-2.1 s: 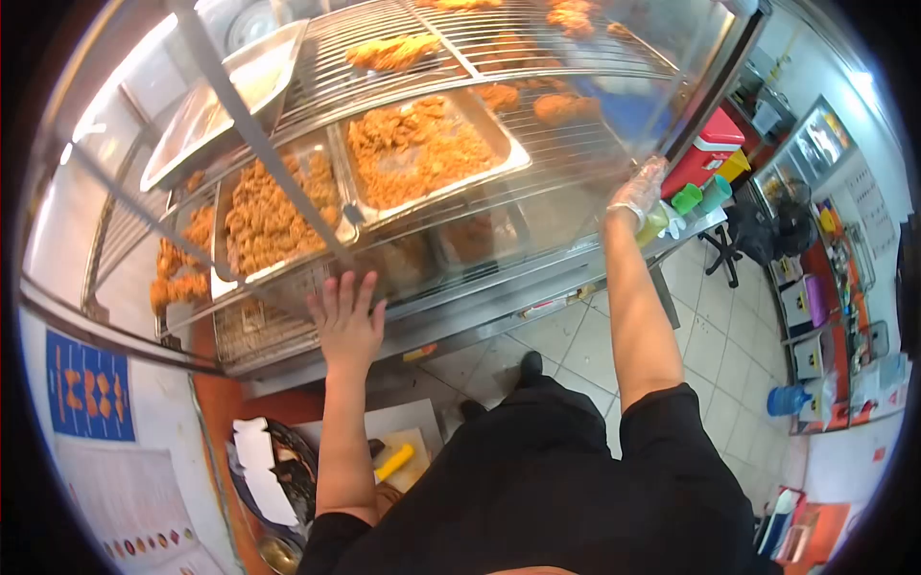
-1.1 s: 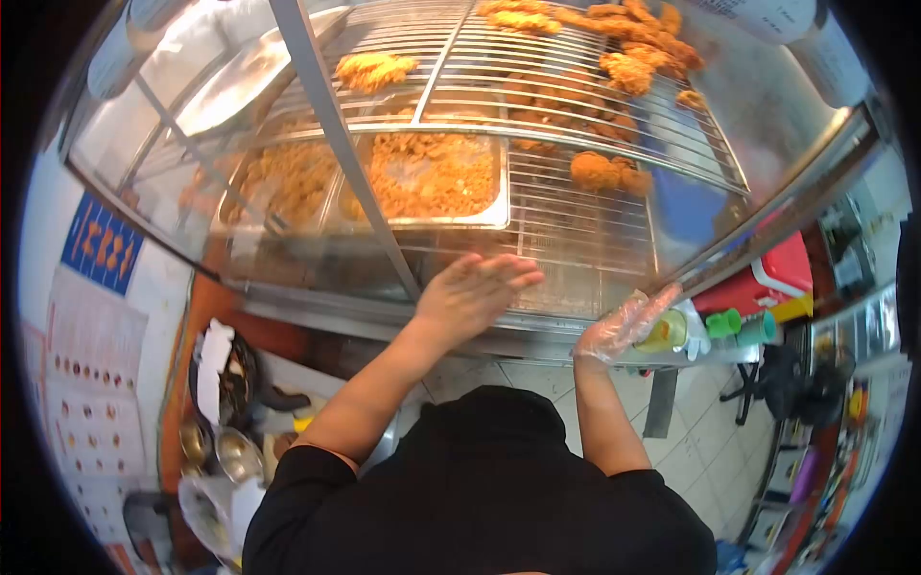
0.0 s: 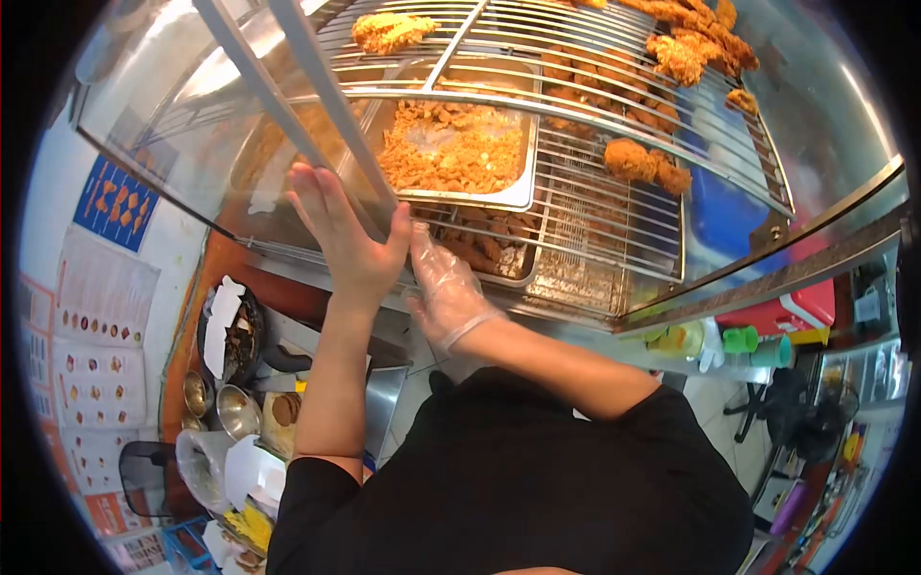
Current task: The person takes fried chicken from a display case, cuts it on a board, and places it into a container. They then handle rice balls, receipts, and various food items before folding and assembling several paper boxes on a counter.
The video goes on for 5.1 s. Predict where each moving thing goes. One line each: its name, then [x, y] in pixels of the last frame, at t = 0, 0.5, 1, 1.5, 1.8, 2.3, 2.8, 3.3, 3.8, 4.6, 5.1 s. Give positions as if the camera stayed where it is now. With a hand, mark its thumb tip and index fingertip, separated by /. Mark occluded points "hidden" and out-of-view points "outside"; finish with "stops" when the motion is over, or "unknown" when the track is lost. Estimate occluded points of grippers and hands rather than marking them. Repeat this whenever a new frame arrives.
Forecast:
sliding glass door with metal edge: [252, 137] [242, 148] [271, 174] [277, 191] [278, 191] [279, 183] [251, 264] stops
craggy fried chicken piece: hidden hidden hidden hidden hidden hidden [449, 267] [334, 490] outside outside outside
left hand: [409, 205]/[321, 160] [366, 203]/[280, 166] [370, 210]/[282, 167] [372, 207]/[284, 172] [373, 210]/[285, 169] [373, 208]/[286, 173] [303, 290]/[270, 246] [447, 542]/[442, 542] outside outside outside
right hand: [415, 293]/[424, 219] [432, 210]/[428, 195] [450, 192]/[453, 195] [438, 182]/[443, 173] [408, 162]/[413, 156] [419, 193]/[434, 181] [443, 270]/[452, 270] [330, 492]/[354, 498] outside outside outside

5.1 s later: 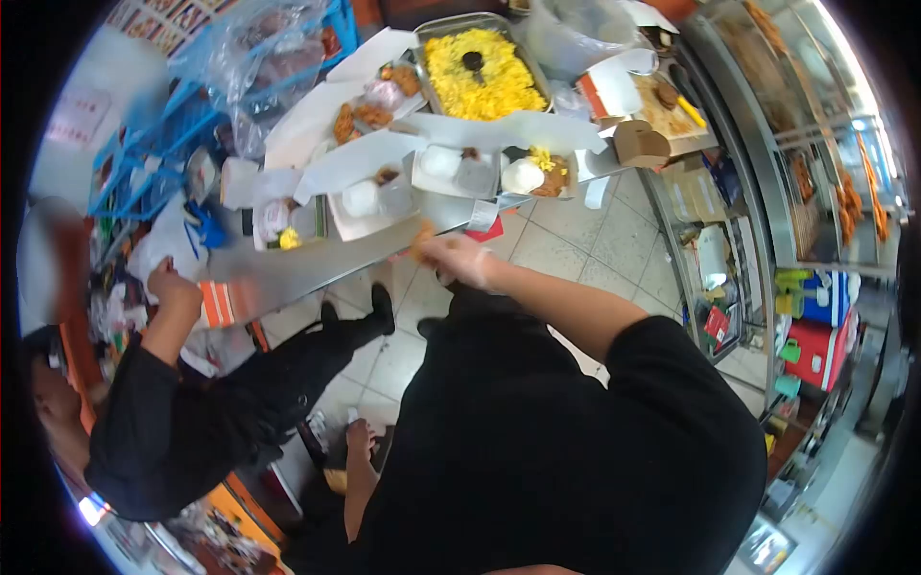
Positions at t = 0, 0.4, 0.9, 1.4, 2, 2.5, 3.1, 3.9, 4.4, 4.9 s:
craggy fried chicken piece: [422, 241] [605, 184] [449, 243] [290, 164] [218, 185] hidden hidden hidden hidden hidden
red and white paper box: [486, 230] [486, 230] [486, 230] [486, 230] [486, 230] [486, 230] [486, 230] [483, 227] [471, 255] [603, 317]
left hand: [364, 416]/[365, 415] [364, 375]/[365, 374] [458, 259]/[436, 239] [395, 315]/[382, 304] [398, 418]/[400, 419] [380, 361]/[389, 366] [490, 365]/[477, 369] [507, 249]/[512, 243] [503, 264]/[502, 260] [599, 316]/[614, 311]
right hand: [420, 237]/[424, 260] [604, 176]/[588, 184] [455, 242]/[449, 251] [280, 167]/[278, 166] [229, 195]/[232, 193] [221, 171]/[230, 166] [586, 365]/[588, 354] [533, 380]/[541, 378] [540, 379]/[544, 378] [562, 383]/[562, 386]

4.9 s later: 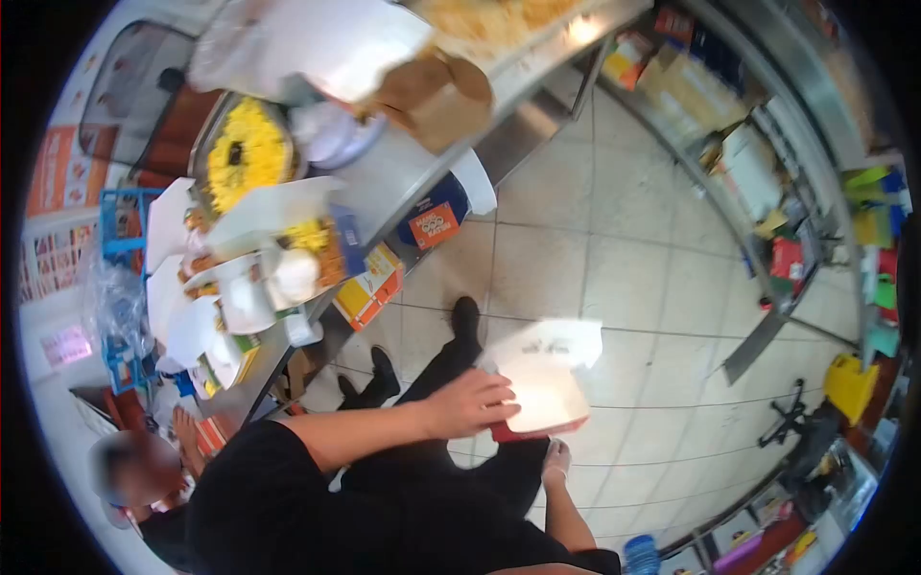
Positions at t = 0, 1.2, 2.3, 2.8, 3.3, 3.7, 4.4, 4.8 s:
red and white paper box: [540, 385] [194, 122] stops
brown kraft paper box: [435, 98] [427, 110] [400, 123] stops
long white receipt: [475, 183] hidden [461, 201] [577, 229] [502, 100] [456, 17] hidden hidden
left hand: [494, 413]/[513, 404] [386, 182]/[396, 171] [482, 182]/[455, 190] [563, 203]/[554, 204] [544, 67]/[577, 78] outside unknown
right hand: [553, 438]/[561, 436] [446, 78]/[479, 78] [767, 190]/[758, 196] [799, 164]/[793, 158] [580, 45]/[551, 33] outside unknown

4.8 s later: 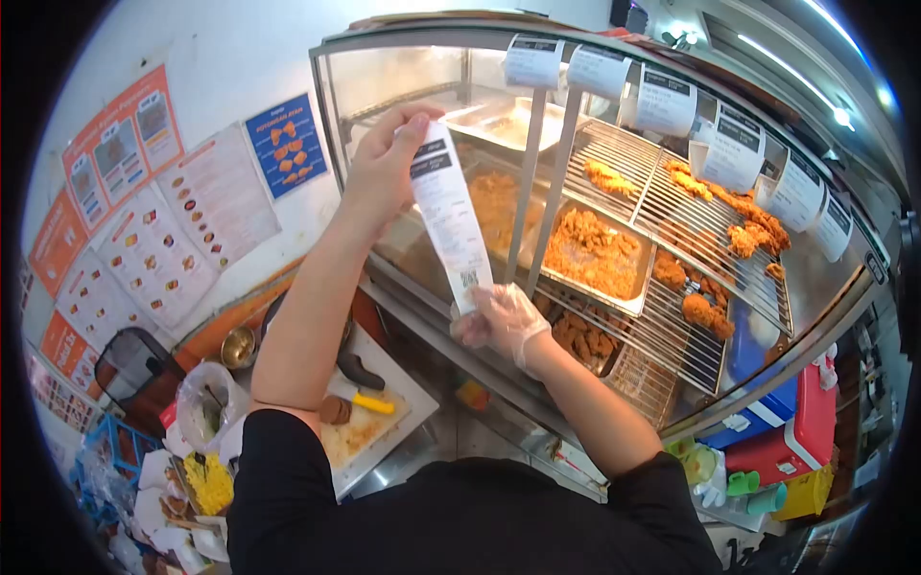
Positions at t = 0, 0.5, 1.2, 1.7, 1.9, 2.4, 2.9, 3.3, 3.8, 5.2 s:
long white receipt: [452, 216] [451, 116] [471, 113] [452, 95] [456, 91] [436, 82] hidden hidden hidden hidden
flat breaded chicken cutlet: hidden hidden hidden hidden hidden hidden [738, 149] [678, 240] [307, 443] [315, 430]
stack of brown patties: [335, 410] [335, 410] [335, 410] [335, 410] [335, 410] [335, 410] [335, 410] [335, 410] [332, 408] [315, 340]
left hand: [422, 115]/[437, 112] [445, 83]/[429, 60] [465, 47]/[461, 20] [462, 39]/[462, 21] [456, 36]/[456, 21] [448, 302]/[447, 284] [453, 507]/[450, 506] [377, 501]/[378, 497] [331, 499]/[333, 496] [320, 437]/[308, 425]
right hand: [471, 287]/[460, 307] [467, 159]/[458, 173] [466, 160]/[456, 174] [649, 244]/[641, 248] [758, 235]/[762, 228] [743, 194]/[746, 186] [743, 148]/[739, 146] [705, 238]/[682, 205] [331, 444]/[321, 434] [315, 342]/[299, 329]

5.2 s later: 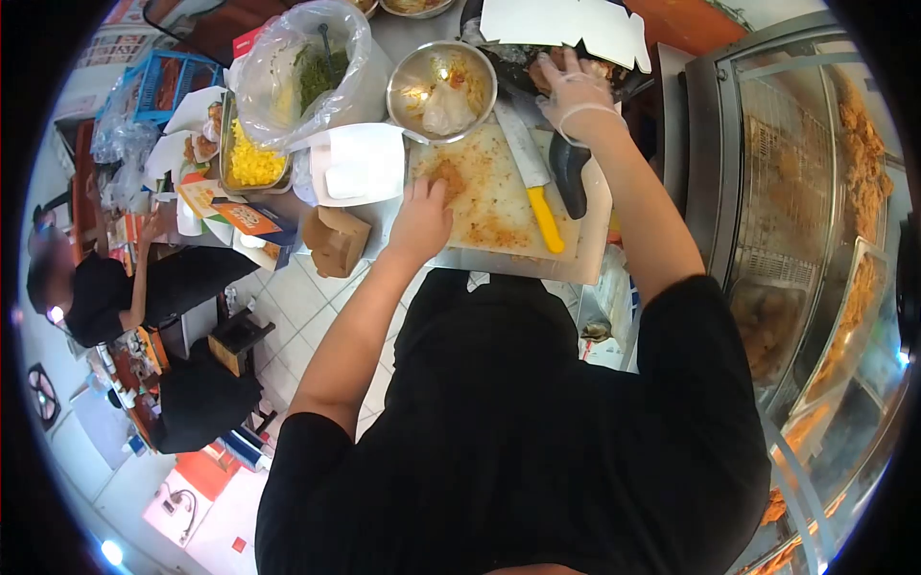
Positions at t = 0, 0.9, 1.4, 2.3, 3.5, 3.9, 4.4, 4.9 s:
flat breaded chicken cutlet: [445, 180] [458, 204] [461, 202] [491, 207] stops
yellow-handled knife: [535, 190] [535, 190] [535, 190] [560, 229] [526, 228] [520, 235] [515, 238] [507, 249]
left hand: [444, 206]/[441, 179] [435, 233]/[444, 205] [446, 233]/[441, 200] [470, 221]/[461, 182] [460, 212]/[453, 177] [460, 218]/[446, 185] [455, 226]/[439, 192] [440, 236]/[436, 200]
right hand: [555, 88]/[548, 51] [517, 148]/[518, 132] [539, 149]/[545, 134] [574, 249]/[587, 241] [534, 230]/[560, 254] [532, 235]/[558, 258] [524, 242]/[551, 264] [518, 255]/[544, 274]

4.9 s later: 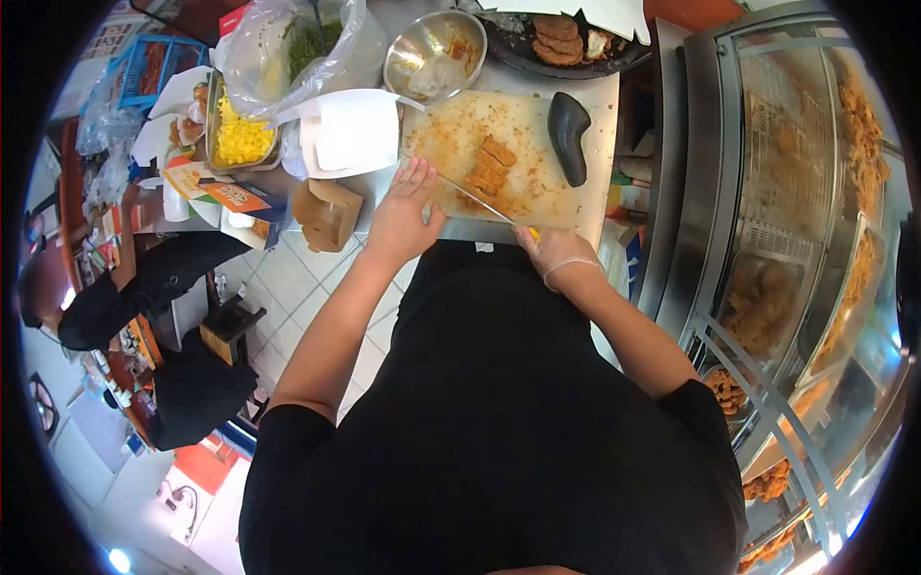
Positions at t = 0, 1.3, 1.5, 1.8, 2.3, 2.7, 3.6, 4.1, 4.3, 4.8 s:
brown kraft paper box: [327, 216] [327, 216] [327, 216] [327, 216] [327, 216] [327, 216] [327, 216] [327, 216] [317, 213] [349, 208]
flat breaded chicken cutlet: [486, 172] [486, 172] [486, 172] [486, 172] [486, 172] [486, 172] [487, 150] [420, 167] [329, 205] [371, 203]
yellow-handled knife: [507, 217] [465, 225] [467, 217] [474, 209] [516, 219] [541, 187] stops
left hand: [437, 204]/[432, 167] [475, 167]/[511, 161] [480, 164]/[515, 158] [483, 160]/[517, 149] [465, 160]/[519, 140] [315, 254]/[338, 230] [314, 328]/[318, 312] [290, 255]/[295, 241] [303, 229]/[307, 214] [326, 204]/[335, 192]
right hand: [519, 222]/[545, 242] [456, 238]/[448, 250] [455, 233]/[447, 247] [467, 223]/[455, 238] [506, 240]/[507, 253] [487, 223]/[512, 185] [455, 163]/[461, 145] [344, 163]/[372, 155] [304, 201]/[318, 192] [443, 291]/[452, 289]

